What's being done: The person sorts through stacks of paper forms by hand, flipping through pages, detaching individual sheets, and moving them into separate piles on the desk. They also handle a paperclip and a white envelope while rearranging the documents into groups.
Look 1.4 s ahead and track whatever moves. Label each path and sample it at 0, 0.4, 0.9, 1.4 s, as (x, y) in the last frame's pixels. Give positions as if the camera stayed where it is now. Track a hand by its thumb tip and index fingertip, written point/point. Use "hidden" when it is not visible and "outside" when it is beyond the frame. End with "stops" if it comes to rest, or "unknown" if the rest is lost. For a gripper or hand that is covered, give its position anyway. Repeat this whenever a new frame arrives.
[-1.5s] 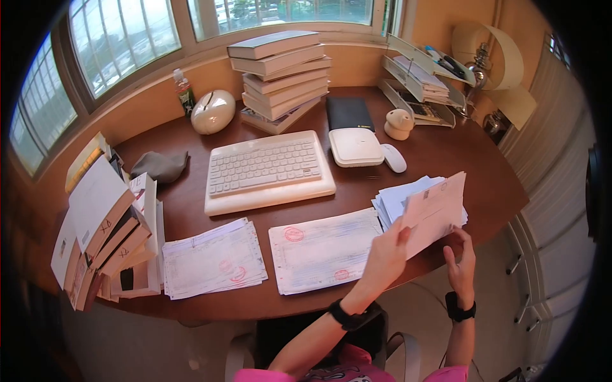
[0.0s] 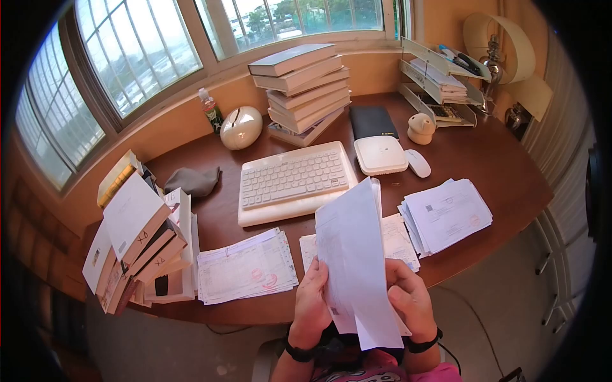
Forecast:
bundle of white paper forms: (356, 260) (334, 254) (302, 259) (286, 262)
left hand: (322, 263)/(332, 249) (304, 254)/(322, 242) (294, 261)/(304, 252) (287, 264)/(306, 257)
right hand: (390, 286)/(375, 260) (380, 313)/(366, 276) (343, 324)/(345, 287) (337, 298)/(335, 281)

